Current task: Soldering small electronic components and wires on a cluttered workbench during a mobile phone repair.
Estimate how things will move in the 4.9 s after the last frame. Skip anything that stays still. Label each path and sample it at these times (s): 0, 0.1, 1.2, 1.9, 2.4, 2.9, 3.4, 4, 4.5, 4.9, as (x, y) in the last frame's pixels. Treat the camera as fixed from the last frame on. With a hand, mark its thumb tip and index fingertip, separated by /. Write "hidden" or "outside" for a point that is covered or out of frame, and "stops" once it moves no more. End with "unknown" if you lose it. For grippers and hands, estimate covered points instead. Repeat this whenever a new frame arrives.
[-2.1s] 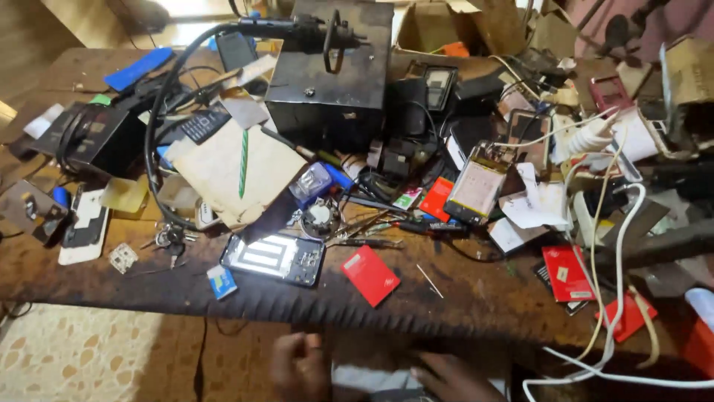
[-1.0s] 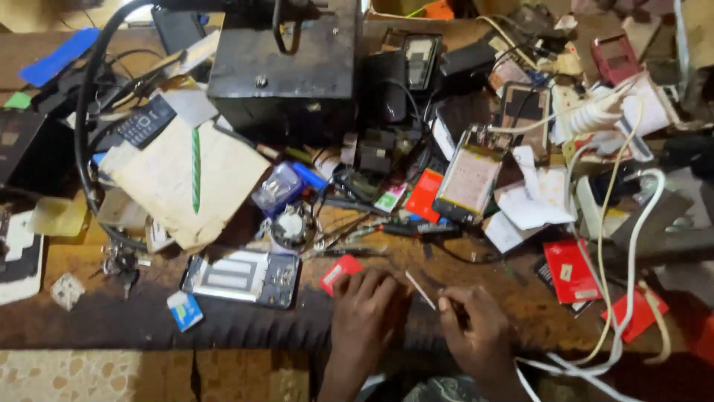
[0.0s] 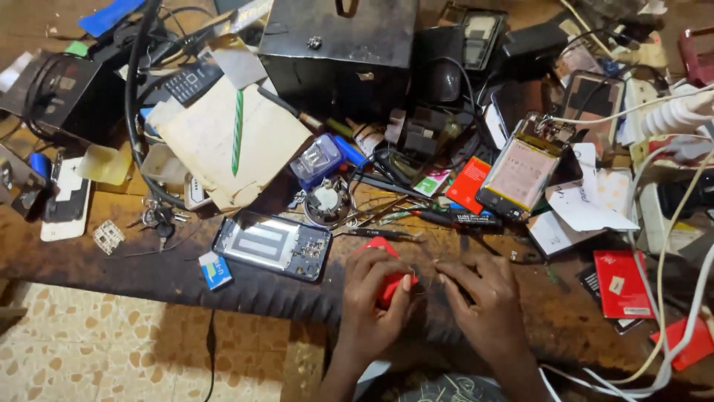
left hand: (407, 276)/(406, 271) (402, 274)/(402, 270) (400, 347)/(429, 333) (447, 340)/(459, 318) (419, 284)/(421, 262) (428, 288)/(433, 270) (426, 290)/(433, 281) (442, 291)/(438, 279) (442, 280)/(439, 270) (441, 282)/(441, 276)
right hand: (443, 274)/(436, 263) (442, 275)/(438, 267) (456, 275)/(454, 273) (459, 280)/(456, 272) (449, 278)/(447, 275) (442, 287)/(444, 278) (448, 285)/(447, 278) (475, 307)/(472, 301) (464, 289)/(461, 274) (459, 281)/(456, 267)

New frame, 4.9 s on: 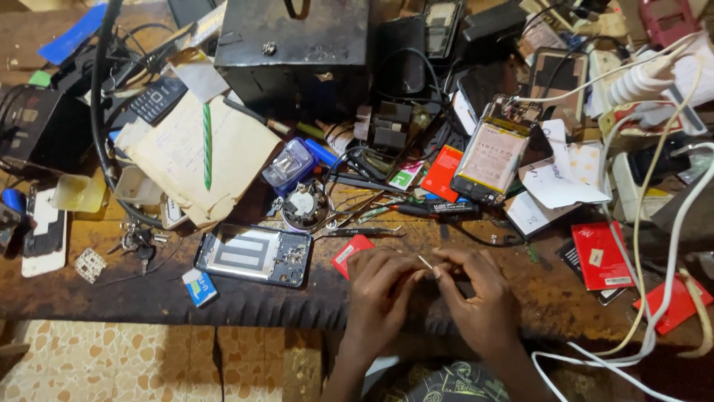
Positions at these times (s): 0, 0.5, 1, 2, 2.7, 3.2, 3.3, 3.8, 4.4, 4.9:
left hand: (420, 272)/(420, 267) (413, 275)/(419, 269) (413, 276)/(415, 270) (413, 274)/(409, 278) (387, 267)/(391, 255) (384, 293)/(372, 274) (391, 291)/(379, 271) (383, 283)/(380, 278) (375, 275)/(372, 276) (378, 275)/(367, 271)
right hand: (439, 270)/(436, 256) (429, 273)/(427, 260) (427, 285)/(427, 273) (430, 275)/(430, 270) (466, 284)/(464, 276) (452, 288)/(452, 281) (445, 286)/(444, 277) (416, 270)/(411, 264) (426, 276)/(424, 270) (442, 282)/(440, 277)

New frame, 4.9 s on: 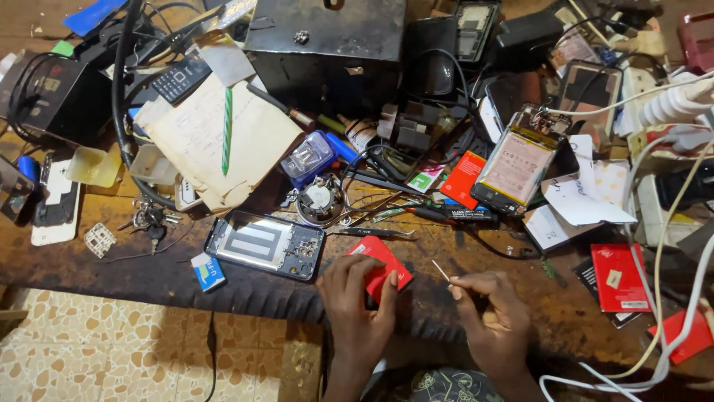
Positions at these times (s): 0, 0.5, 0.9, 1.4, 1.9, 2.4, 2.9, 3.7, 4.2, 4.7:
left hand: (393, 275)/(382, 270) (427, 281)/(420, 272) (422, 273)/(417, 265) (414, 272)/(414, 265) (424, 274)/(417, 267) (418, 280)/(414, 262) (411, 283)/(421, 261) (422, 274)/(424, 263) (439, 289)/(431, 275) (430, 285)/(424, 279)
right hand: (457, 288)/(456, 282) (461, 293)/(458, 287) (463, 292)/(460, 286) (489, 285)/(488, 282) (480, 285)/(478, 285) (475, 285)/(472, 283) (452, 283)/(450, 276) (452, 283)/(451, 276) (449, 283)/(451, 277) (455, 284)/(456, 275)

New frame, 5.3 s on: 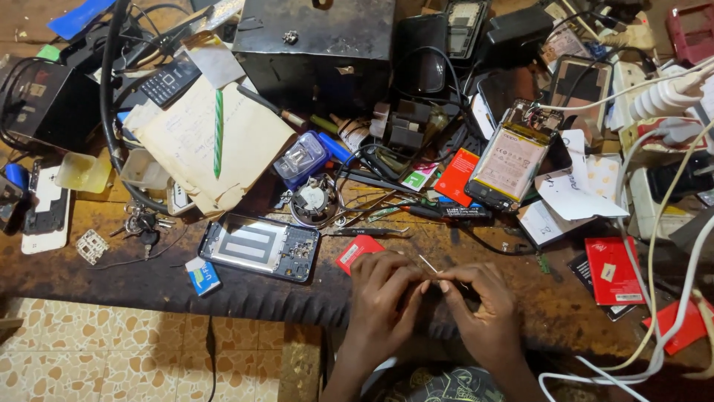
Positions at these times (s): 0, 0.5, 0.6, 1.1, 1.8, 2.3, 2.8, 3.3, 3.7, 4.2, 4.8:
left hand: (426, 284)/(424, 276) (424, 277)/(417, 266) (421, 274)/(415, 264) (420, 272)/(411, 270) (421, 279)/(410, 283) (412, 276)/(412, 264) (432, 291)/(429, 275) (432, 294)/(425, 284) (419, 288)/(419, 275) (432, 303)/(431, 298) (447, 309)/(442, 306)
right hand: (445, 283)/(440, 279) (442, 284)/(439, 282) (443, 285)/(440, 283) (449, 284)/(445, 282) (446, 280)/(444, 278) (449, 275)/(447, 271) (450, 283)/(450, 280) (445, 288)/(444, 284) (449, 285)/(449, 284) (455, 291)/(458, 288) (468, 305)/(461, 294)

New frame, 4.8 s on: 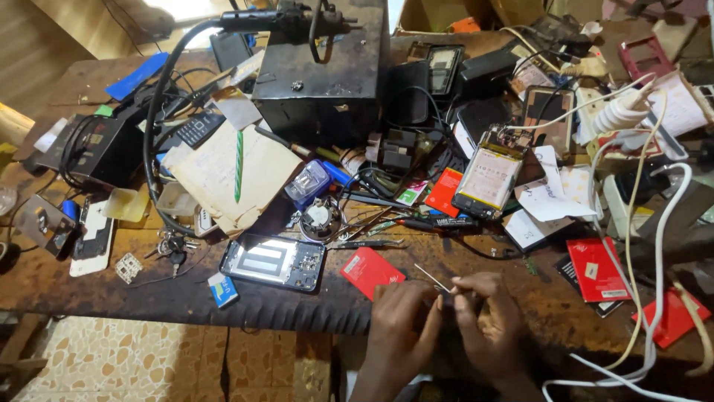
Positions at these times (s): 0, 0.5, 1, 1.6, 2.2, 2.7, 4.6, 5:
soldering iron with pale lavender handle: hidden hidden hidden hidden hidden hidden (605, 355) (514, 327)
small dark electronic component: (446, 299) (446, 302) (446, 305) hidden hidden hidden (433, 294) (433, 292)
left hand: (441, 302)/(437, 301) (441, 307)/(437, 305) (438, 305)/(434, 305) (412, 303)/(410, 295) (424, 297)/(422, 294) (429, 300)/(424, 297) (424, 298)/(420, 296) (434, 304)/(427, 301)
right hand: (460, 299)/(454, 290) (450, 300)/(450, 300) (460, 300)/(451, 288) (475, 289)/(472, 286) (456, 304)/(447, 289) (593, 340)/(633, 338) (628, 384)/(624, 377) (523, 349)/(541, 334)

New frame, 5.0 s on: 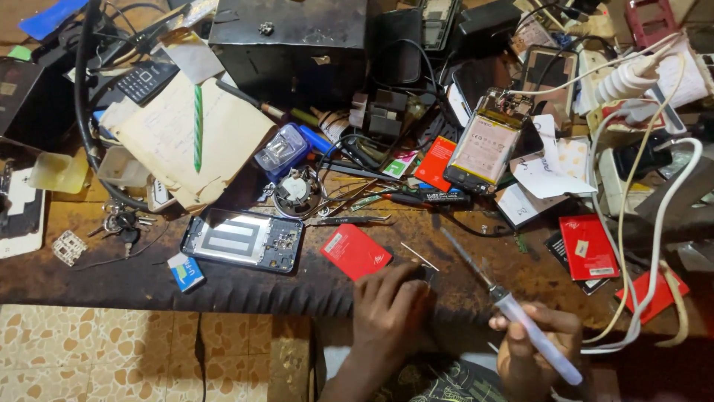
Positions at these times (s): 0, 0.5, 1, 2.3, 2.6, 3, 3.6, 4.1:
soldering iron with pale lavender handle: (510, 307) (543, 315) (539, 306) (527, 305) (521, 306) (513, 305) stops
left hand: (429, 286)/(421, 283) (432, 279)/(428, 281) (432, 276)/(430, 280) (426, 276)/(420, 277) (423, 273)/(419, 274) (423, 277)/(416, 271) (421, 271)/(418, 268) (422, 280)/(420, 270)
right hand: (520, 330)/(537, 314) (543, 321)/(555, 311) (550, 311)/(551, 298) (535, 304)/(536, 295) (527, 309)/(530, 296) (516, 307)/(519, 295) (519, 308)/(521, 296) (511, 308)/(516, 297)

